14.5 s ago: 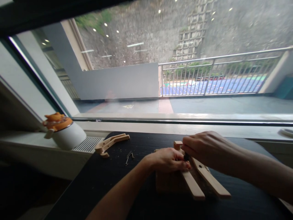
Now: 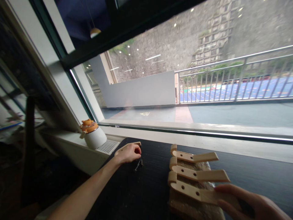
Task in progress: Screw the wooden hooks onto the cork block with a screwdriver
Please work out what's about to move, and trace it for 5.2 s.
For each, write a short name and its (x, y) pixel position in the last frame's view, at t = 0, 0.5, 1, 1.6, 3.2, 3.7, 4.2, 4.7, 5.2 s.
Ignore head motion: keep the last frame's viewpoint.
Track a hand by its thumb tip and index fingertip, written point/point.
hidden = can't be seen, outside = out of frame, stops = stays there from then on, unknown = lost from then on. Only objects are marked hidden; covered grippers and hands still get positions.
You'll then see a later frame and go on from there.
black-handled screwdriver: hidden (245, 208) (244, 208) (244, 208) hidden (216, 190) (212, 188) (208, 178) (199, 179)
cork block with mounted hooks: (192, 186) (192, 186) (203, 188) (202, 187) (205, 194) (206, 204) (205, 206) (205, 208) (203, 208)
small metal screw: (141, 159) (197, 187) hidden hidden hidden hidden hidden hidden hidden
left hand: (140, 156)/(141, 155) (196, 185)/(204, 188) (198, 191)/(205, 196) (203, 195)/(205, 198) (200, 193)/(207, 166) (199, 194)/(204, 166) (197, 192)/(206, 167) (196, 192)/(206, 168) (198, 190)/(200, 185)

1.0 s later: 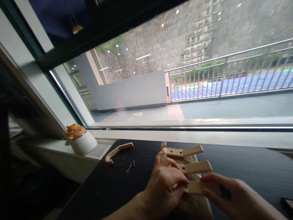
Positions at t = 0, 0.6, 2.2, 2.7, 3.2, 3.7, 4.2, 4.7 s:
black-handled screwdriver: (225, 193) (224, 192) hidden (198, 180) (195, 179) (192, 170) (185, 172) (186, 169)
cork block with mounted hooks: (190, 180) (190, 180) (192, 185) (193, 195) (192, 197) (192, 199) stops
left hand: (185, 183)/(191, 188) (190, 187)/(192, 189) (187, 185)/(192, 159) (186, 186)/(191, 159) (184, 185)/(192, 160) (184, 185)/(192, 161) (186, 183)/(188, 178) (185, 184)/(190, 171)

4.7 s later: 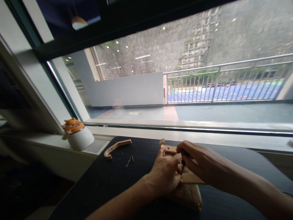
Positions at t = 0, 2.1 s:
black-handled screwdriver: (184, 161) (183, 170)
cork block with mounted hooks: (185, 187) (177, 179)
curved wooden hook: (185, 178) (173, 174)
left hand: (181, 174)/(186, 164) (162, 172)/(164, 153)
right hand: (185, 155)/(180, 158) (187, 170)/(181, 172)

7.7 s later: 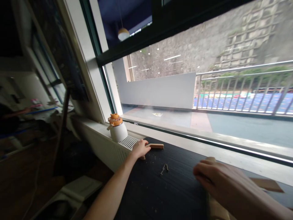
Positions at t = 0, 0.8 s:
curved wooden hook: (148, 146) (184, 154)
left hand: (150, 148)/(149, 146) (184, 156)/(187, 157)
right hand: (202, 177)/(205, 187) (201, 148)/(194, 137)

